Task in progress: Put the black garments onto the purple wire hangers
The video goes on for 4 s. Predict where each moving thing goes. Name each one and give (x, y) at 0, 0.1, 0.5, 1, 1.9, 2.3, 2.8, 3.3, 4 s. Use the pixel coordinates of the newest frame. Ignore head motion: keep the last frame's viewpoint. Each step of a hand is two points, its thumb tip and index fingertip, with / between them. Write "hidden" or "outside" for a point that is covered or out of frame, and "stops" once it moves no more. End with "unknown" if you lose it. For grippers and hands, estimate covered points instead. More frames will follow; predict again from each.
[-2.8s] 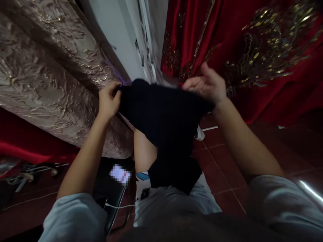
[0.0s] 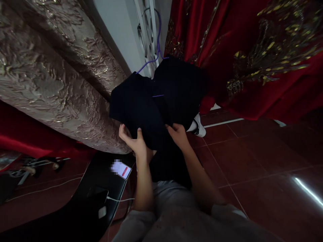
black garment: (157, 101) (158, 101) (159, 100) (159, 99) (166, 105) (164, 95) (171, 117) (173, 128) (161, 123)
left hand: (140, 128)/(125, 124) (145, 129)/(137, 124) (164, 130)/(166, 129) (164, 129)/(166, 125) (162, 102)/(161, 93) (132, 74)/(131, 76) (143, 116)/(142, 120) unknown
right hand: (165, 125)/(169, 133) (165, 124)/(171, 133) (163, 128)/(165, 131) (164, 128)/(164, 128) (168, 74)/(168, 86) (164, 104)/(168, 110) (175, 118)/(175, 123) (174, 126)/(174, 122) (170, 94)/(174, 100)

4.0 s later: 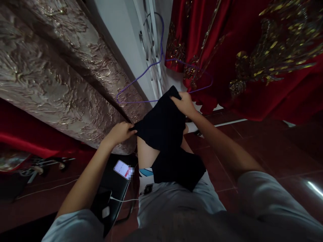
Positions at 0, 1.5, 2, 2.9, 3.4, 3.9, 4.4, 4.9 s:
black garment: (163, 124) (176, 107) (180, 90) (145, 137) (155, 99) (159, 104) (161, 105) (161, 101)
purple wire hanger: (161, 61) (161, 61) (178, 19) (124, 115) (135, 49) (139, 63) (147, 62) (147, 62)
left hand: (138, 131)/(133, 134) (131, 85)/(134, 83) (139, 83)/(141, 71) (111, 137)/(112, 137) (127, 108)/(127, 94) (149, 115)/(143, 101) (152, 119)/(152, 109) (163, 128)/(164, 127)

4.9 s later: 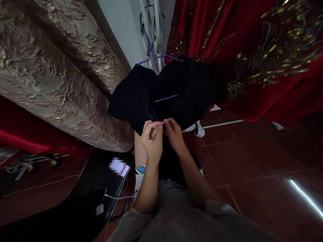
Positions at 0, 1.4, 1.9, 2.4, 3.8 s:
black garment: (161, 97) (159, 103) (170, 95) (165, 129) (160, 116)
left hand: (162, 125)/(163, 124) (158, 89)/(156, 85) unknown
right hand: (163, 121)/(163, 127) (160, 76)/(163, 89) (154, 113)/(158, 120) (163, 126)/(162, 119) (179, 94)/(190, 100)

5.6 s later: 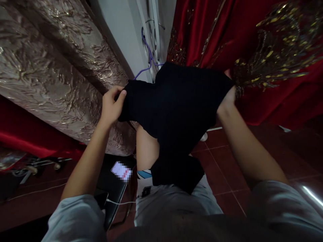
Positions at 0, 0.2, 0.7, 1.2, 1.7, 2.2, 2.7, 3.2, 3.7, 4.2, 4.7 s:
black garment: (174, 104) (184, 91) (153, 146) (164, 109) (160, 104) (164, 104) (163, 104) (162, 104) (161, 106) (165, 111) (164, 111)
purple wire hanger: (152, 64) (152, 64) (130, 116) (187, 62) (160, 60) (163, 63) stops
left hand: (126, 90)/(128, 92) (136, 84)/(133, 86) (142, 103)/(140, 111) (123, 105)/(144, 107) (135, 114)/(128, 108) (141, 128)/(140, 126) (162, 133)/(162, 130) (165, 132)/(167, 132) (167, 127)/(167, 127) (160, 94)/(161, 94) (157, 96)/(157, 95)
right hand: (230, 66)/(208, 82) (242, 38)/(206, 66) (170, 119)/(163, 97) (201, 102)/(211, 74) (196, 99)/(194, 65) (160, 120)/(165, 123) (170, 126)/(170, 137) (167, 133)/(166, 140) (163, 71)/(160, 87) (163, 93)/(160, 105) (159, 98)/(159, 109)

